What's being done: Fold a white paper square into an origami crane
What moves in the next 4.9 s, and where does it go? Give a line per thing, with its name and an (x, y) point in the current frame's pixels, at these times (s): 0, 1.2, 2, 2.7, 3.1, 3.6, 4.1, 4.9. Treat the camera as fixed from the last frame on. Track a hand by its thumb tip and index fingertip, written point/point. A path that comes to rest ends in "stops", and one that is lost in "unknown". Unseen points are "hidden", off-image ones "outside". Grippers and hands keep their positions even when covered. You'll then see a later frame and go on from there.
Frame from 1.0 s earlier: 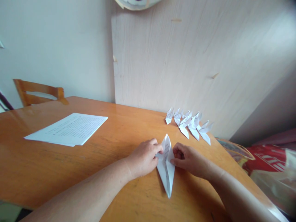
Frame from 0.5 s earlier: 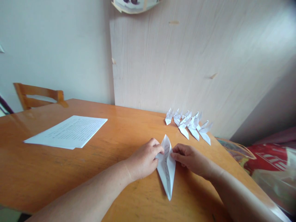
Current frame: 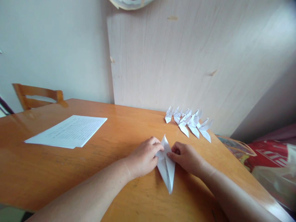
partly folded white origami paper: (166, 163) (166, 168) (166, 170) (167, 165) (165, 158) (166, 160) stops
left hand: (156, 155)/(164, 152) (159, 159)/(169, 161) (170, 186)/(169, 169) (165, 180)/(168, 169) (151, 158)/(164, 161) (164, 161)/(168, 159) (161, 162)/(168, 161) (160, 163)/(168, 162)
right hand: (170, 154)/(174, 155) (170, 170)/(174, 170) (169, 151)/(164, 146) (180, 157)/(182, 158) (177, 163)/(184, 168) (174, 170)/(180, 173) (181, 173)/(176, 178) (178, 178)/(184, 186)

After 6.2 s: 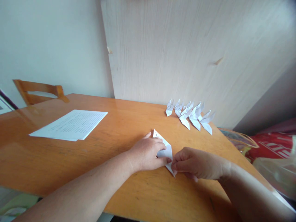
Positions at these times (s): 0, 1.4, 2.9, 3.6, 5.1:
left hand: (172, 162)/(165, 157) (171, 169)/(168, 154) (174, 175)/(167, 153) (168, 165)/(168, 153) (165, 162)/(168, 153)
right hand: (175, 170)/(176, 179) (177, 169)/(179, 180) (174, 168)/(179, 170) (173, 171)/(179, 170) (172, 163)/(180, 167)

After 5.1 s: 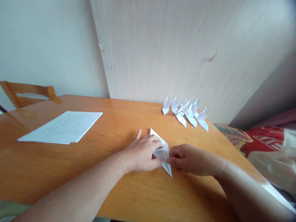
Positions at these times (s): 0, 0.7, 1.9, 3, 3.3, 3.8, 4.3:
left hand: (162, 161)/(164, 152) (155, 153)/(162, 143) (163, 158)/(165, 148) (163, 159)/(166, 149) (164, 160)/(165, 149) (162, 161)/(165, 142) (160, 159)/(152, 141)
right hand: (168, 162)/(177, 166) (169, 171)/(176, 169) (170, 159)/(178, 166) (174, 157)/(170, 157) (173, 146)/(174, 152) (166, 143)/(167, 143) (166, 146)/(169, 146)

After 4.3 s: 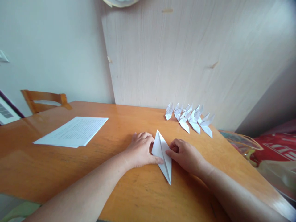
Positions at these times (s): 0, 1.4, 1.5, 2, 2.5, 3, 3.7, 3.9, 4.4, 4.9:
partly folded white origami paper: (162, 155) (169, 145) (170, 145) (172, 143) (170, 144) (169, 142) (168, 148) (159, 159) (157, 164) (157, 164)
left hand: (163, 165)/(155, 146) (170, 150)/(172, 145) (171, 153)/(174, 146) (171, 156)/(173, 150) (168, 156)/(172, 149) (165, 150)/(169, 144) (152, 139)/(156, 140) (142, 142)/(149, 140) (150, 153)/(153, 152) (152, 153)/(156, 148)
right hand: (169, 151)/(172, 152) (171, 138)/(170, 142) (171, 139)/(169, 142) (177, 136)/(175, 136) (177, 136)/(174, 136) (175, 139)/(174, 137) (170, 150)/(167, 149) (168, 163)/(160, 166) (170, 173)/(162, 178) (167, 172)/(161, 177)

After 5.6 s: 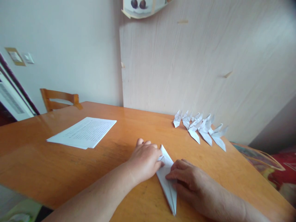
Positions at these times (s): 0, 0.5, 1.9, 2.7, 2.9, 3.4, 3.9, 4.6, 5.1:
left hand: (164, 164)/(159, 162) (165, 169)/(160, 170) (165, 168)/(159, 169) (165, 168)/(160, 167) (165, 168)/(160, 166) (165, 168)/(160, 166) (165, 168)/(159, 166) (165, 168)/(159, 166) (157, 162)/(161, 163)
right hand: (177, 185)/(171, 190) (173, 170)/(169, 176) (168, 154)/(161, 149) (167, 153)/(162, 147) (167, 152)/(163, 146) (170, 154)/(163, 149) (168, 150)/(163, 145) (172, 152)/(169, 154) (172, 166)/(173, 165)

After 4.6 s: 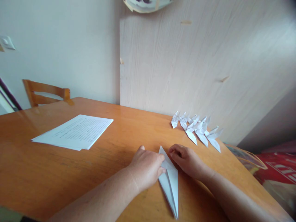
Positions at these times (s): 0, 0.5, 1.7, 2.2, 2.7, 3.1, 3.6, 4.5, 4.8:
left hand: (166, 170)/(159, 168) (157, 164)/(161, 165) (156, 165)/(166, 166) (157, 165)/(166, 163) (162, 166)/(165, 164) (161, 163)/(164, 164) (163, 164)/(165, 166) (152, 174)/(166, 165) (151, 173)/(166, 165)
right hand: (172, 153)/(169, 155) (172, 167)/(173, 166) (170, 168)/(173, 166) (174, 162)/(175, 165) (171, 164)/(170, 168) (177, 176)/(176, 175) (170, 180)/(175, 174) (183, 197)/(176, 176) (182, 197)/(178, 177)

